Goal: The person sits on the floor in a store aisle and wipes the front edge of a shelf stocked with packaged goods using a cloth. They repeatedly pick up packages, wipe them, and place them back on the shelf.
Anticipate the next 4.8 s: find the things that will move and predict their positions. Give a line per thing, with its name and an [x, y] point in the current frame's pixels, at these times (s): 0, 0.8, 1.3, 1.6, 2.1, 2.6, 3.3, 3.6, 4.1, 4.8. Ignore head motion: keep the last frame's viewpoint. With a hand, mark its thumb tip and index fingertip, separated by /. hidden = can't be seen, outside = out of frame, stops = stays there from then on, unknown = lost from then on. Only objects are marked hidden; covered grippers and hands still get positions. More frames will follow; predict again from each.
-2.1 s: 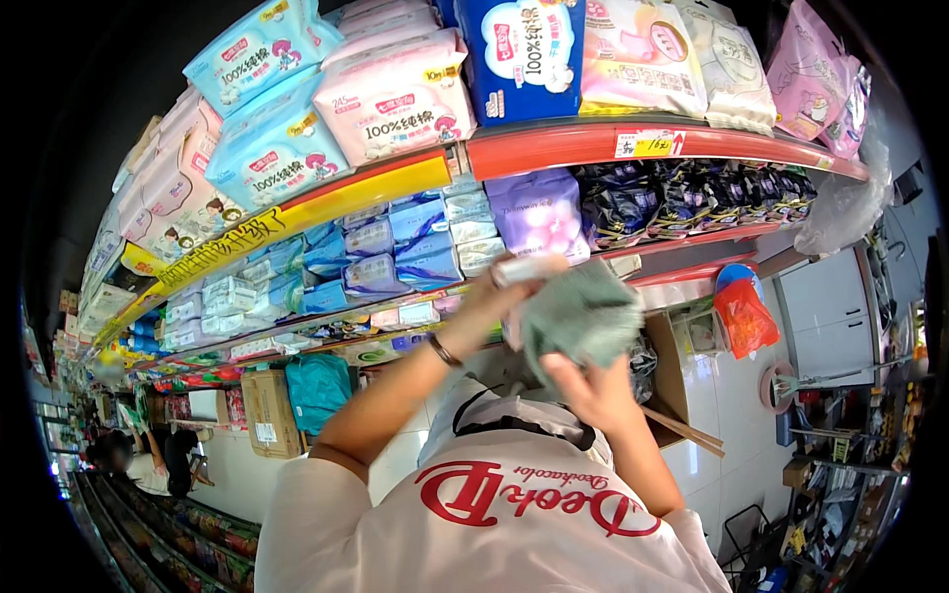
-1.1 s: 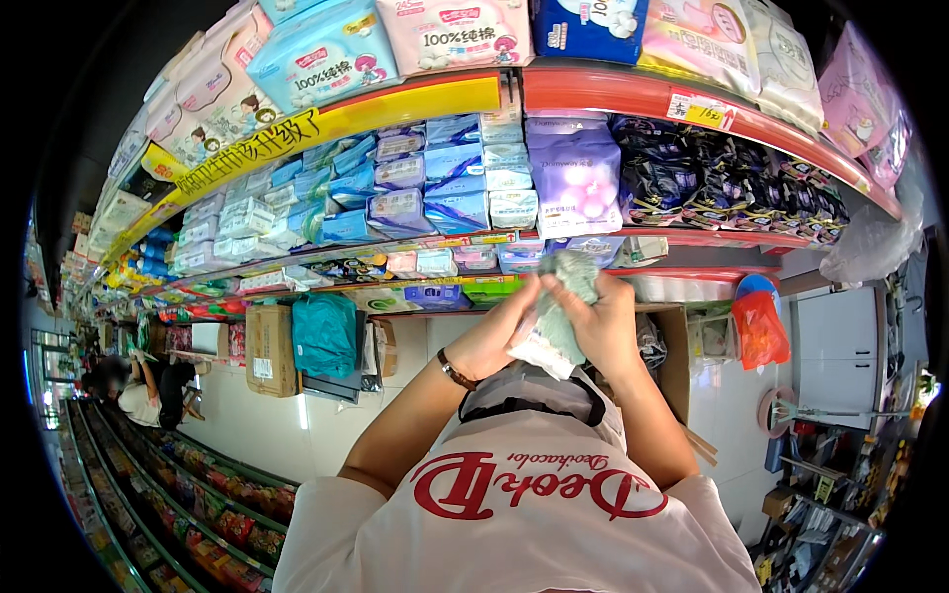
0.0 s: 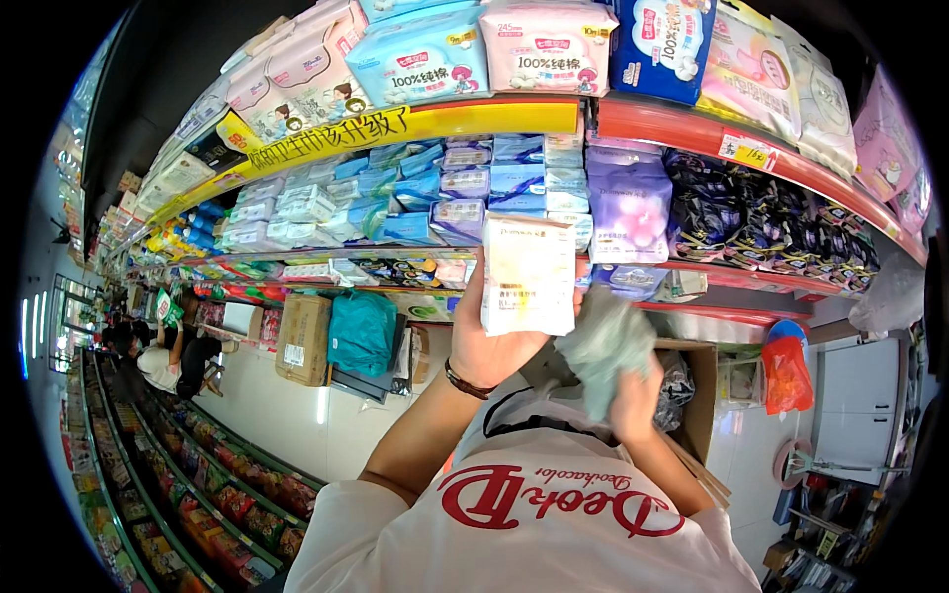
gray-green cleaning cloth: [608, 341] [560, 346] [623, 336] [655, 340] [666, 372] [667, 293] [649, 305] [642, 282] [527, 272] [627, 297]
small peach-and-white pack: [528, 274] [476, 227] [507, 189] stops
small peach-and-white pack: hidden hidden hidden hidden hidden [620, 262] [608, 353] [609, 363] [593, 350] [571, 333]
left hand: [480, 252]/[559, 237] [498, 236]/[481, 209] [495, 179]/[467, 160] [543, 144]/[532, 123] [557, 141]/[554, 121] [621, 247]/[632, 243] [590, 313]/[628, 306] [585, 311]/[624, 306] [474, 261]/[521, 245] [562, 321]/[573, 290]
right hand: [616, 356]/[604, 327] [587, 328]/[571, 318] [656, 331]/[640, 310] [697, 344]/[668, 319] [704, 364]/[675, 346] [624, 351]/[644, 311] [633, 309]/[637, 286] [665, 304]/[639, 288] [537, 377]/[532, 340] [639, 290]/[602, 280]

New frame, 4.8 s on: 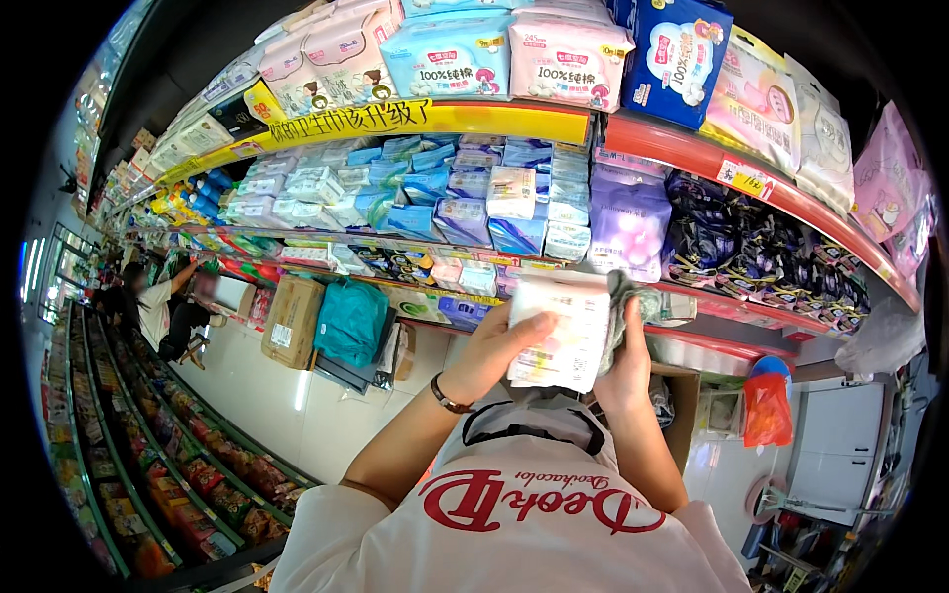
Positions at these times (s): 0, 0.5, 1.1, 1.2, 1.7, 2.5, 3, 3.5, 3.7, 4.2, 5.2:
gray-green cleaning cloth: [617, 308] [592, 286] [614, 320] [606, 321] [624, 339] [643, 372] [641, 285] [566, 305] [543, 317] [598, 277] [582, 295]
small peach-and-white pack: [559, 331] [572, 334] [445, 166] [452, 170] stops
white-and-blue pack with yellow stripe: hidden hidden hidden hidden hidden hidden [595, 272] [563, 372] [525, 343] [572, 297] [539, 301]
left hand: [552, 320]/[565, 294] [590, 344]/[551, 264] [472, 172]/[413, 149] [473, 172]/[420, 152] [581, 176]/[579, 161] [557, 163]/[556, 139] [569, 242]/[566, 230] [540, 301]/[580, 327] [494, 262]/[540, 278] [513, 266]/[539, 226] [536, 329]/[548, 260]
right hand: [629, 302]/[594, 290] [603, 302]/[572, 302] [654, 306]/[610, 289] [649, 308]/[605, 292] [664, 330]/[635, 308] [674, 373]/[653, 354] [628, 300]/[626, 288] [559, 313]/[568, 296] [553, 364]/[541, 324] [593, 311]/[587, 289] [597, 293]/[579, 293]

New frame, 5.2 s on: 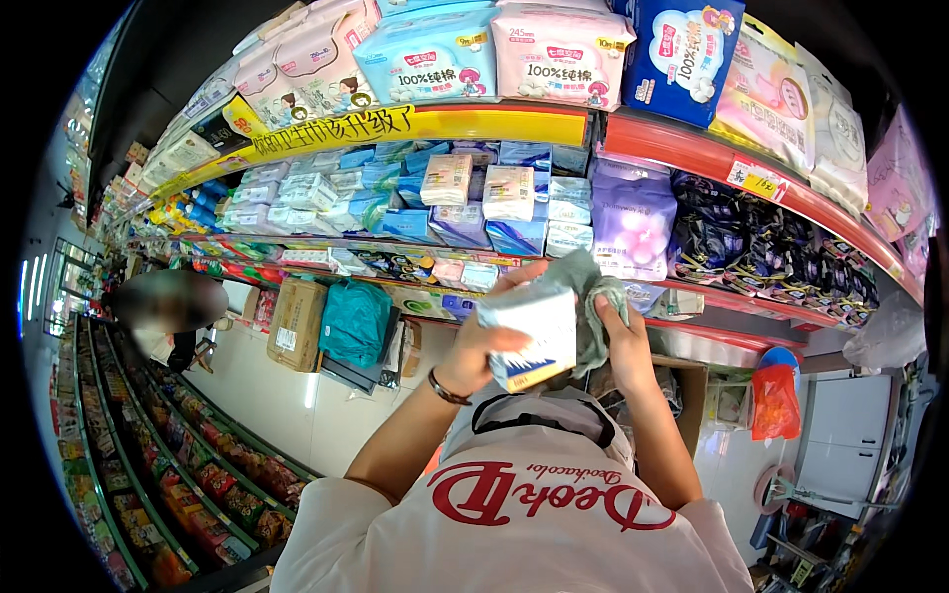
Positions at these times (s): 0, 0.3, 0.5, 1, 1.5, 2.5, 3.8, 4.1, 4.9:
gray-green cleaning cloth: [584, 301] [551, 373] [556, 334] [520, 334] [540, 333] [645, 369] [567, 330] [656, 343] [594, 305]
white-and-blue pack with yellow stripe: [529, 337] [543, 313] [439, 223] [387, 182] hidden hidden [384, 181] stops
white-and-blue pack with yellow stripe: hidden hidden hidden hidden hidden hidden hidden [570, 340] [610, 377]
left hand: [534, 346]/[546, 268] [549, 330]/[537, 262] [447, 233]/[419, 211] [389, 169]/[381, 166] [483, 181]/[485, 161] [565, 139]/[555, 113] [575, 382]/[592, 330] [575, 377]/[576, 309] [619, 381]/[609, 329]
right hand: [599, 300]/[581, 299] [578, 311]/[552, 305] [581, 305]/[555, 308] [556, 315]/[532, 310] [579, 322]/[560, 311] [684, 366]/[664, 352] [562, 378]/[568, 341] [670, 326]/[651, 329] [631, 335]/[591, 328]

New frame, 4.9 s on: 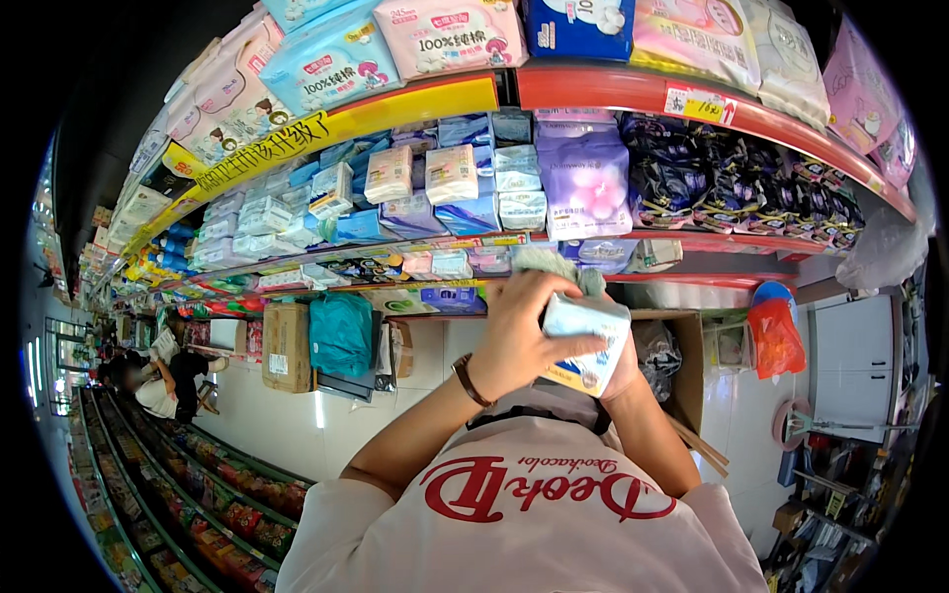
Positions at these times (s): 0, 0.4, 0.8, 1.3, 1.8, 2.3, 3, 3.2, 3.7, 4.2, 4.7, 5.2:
gray-green cleaning cloth: [556, 270] [570, 280] [624, 301] [633, 309] [630, 302] [638, 309] [560, 241] [557, 262] [597, 291] [611, 299] [602, 271] [576, 266]
white-and-blue pack with yellow stripe: [583, 341] [581, 329] [497, 137] hidden hidden hidden hidden hidden hidden hidden hidden hidden
white-and-blue pack with yellow stripe: hidden hidden hidden hidden hidden hidden [529, 278] [521, 290] [503, 281] [537, 315] [558, 319] [546, 310]
left hand: [593, 344]/[572, 291] [565, 345]/[576, 291] [490, 149]/[468, 119] [500, 141]/[500, 114] [501, 138]/[503, 117] [491, 122]/[491, 110] [513, 245]/[552, 241] [506, 261]/[540, 247] [499, 291]/[495, 243] [545, 346]/[512, 241] [533, 289]/[549, 281] [550, 310]/[525, 266]
right hand: [601, 294]/[557, 294] [601, 282]/[565, 284] [660, 278]/[630, 269] [670, 295]/[638, 287] [668, 291]/[639, 279] [679, 305]/[649, 293] [562, 288]/[569, 248] [557, 283]/[559, 244] [594, 311]/[593, 290] [619, 284]/[602, 282] [617, 282]/[596, 267] [583, 300]/[551, 292]

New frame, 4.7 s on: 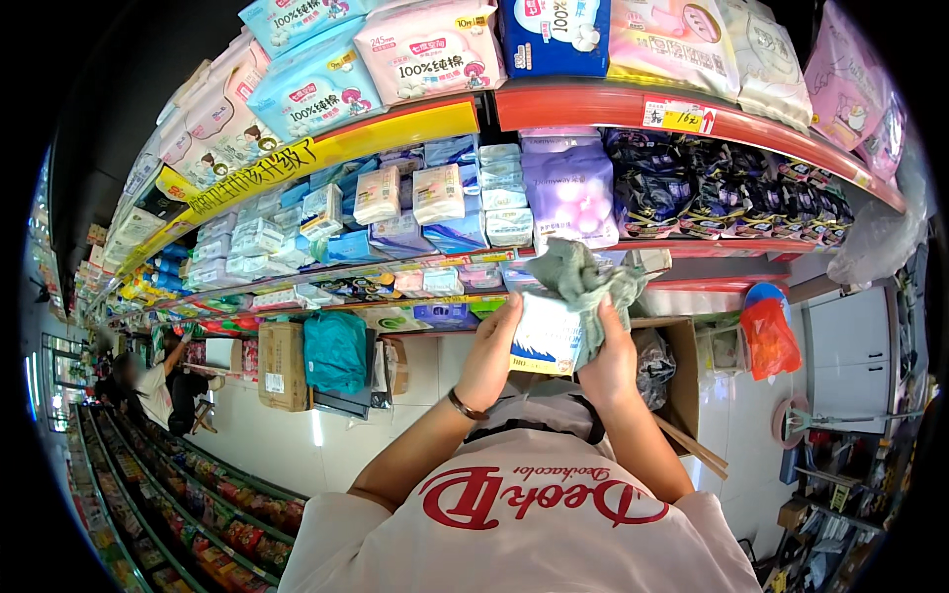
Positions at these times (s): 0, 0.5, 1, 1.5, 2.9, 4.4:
gray-green cleaning cloth: [587, 285] [562, 281] [538, 357] [618, 279] [607, 321] [551, 333]
white-and-blue pack with yellow stripe: [320, 212] [320, 212] [320, 212] [320, 212] hidden [363, 229]
white-and-blue pack with yellow stripe: [546, 334] [532, 327] [515, 299] [476, 176] hidden hidden
left hand: [519, 306]/[535, 297] [536, 326]/[510, 284] [531, 328]/[494, 271] [470, 201]/[451, 163] [471, 168]/[470, 157] [358, 243]/[375, 216]
right hand: [602, 296]/[581, 281] [569, 314]/[538, 308] [561, 317]/[530, 312] [642, 280]/[618, 258] [601, 328]/[604, 320] [584, 301]/[551, 297]

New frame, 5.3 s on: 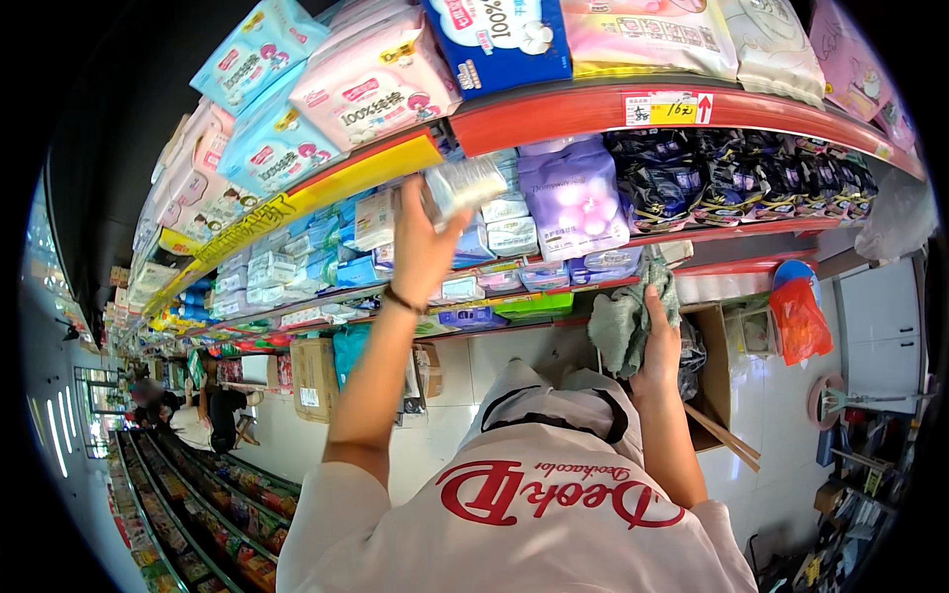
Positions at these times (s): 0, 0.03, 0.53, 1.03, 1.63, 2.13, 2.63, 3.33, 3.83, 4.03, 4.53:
gray-green cleaning cloth: [633, 319] [636, 316] [660, 358] [652, 357] [648, 374] [653, 379] [658, 372] [615, 340] [615, 368] [653, 391] [651, 372]
left hand: [471, 214]/[434, 178] [463, 196]/[427, 161] [468, 130]/[454, 106] [474, 118]/[463, 95] [451, 128]/[448, 98] [479, 133]/[481, 93] [474, 128]/[478, 117] [435, 245]/[420, 184] [484, 143]/[473, 118] [492, 141]/[479, 110] [450, 156]/[420, 128]
right hand: [651, 289]/[640, 281] [653, 290]/[642, 283] [689, 339]/[680, 331] [679, 346]/[669, 337] [676, 361]/[665, 354] [677, 363]/[668, 356] [685, 362]/[675, 354] [632, 314]/[613, 311] [632, 350]/[621, 344] [670, 377]/[659, 372] [672, 359]/[659, 353]

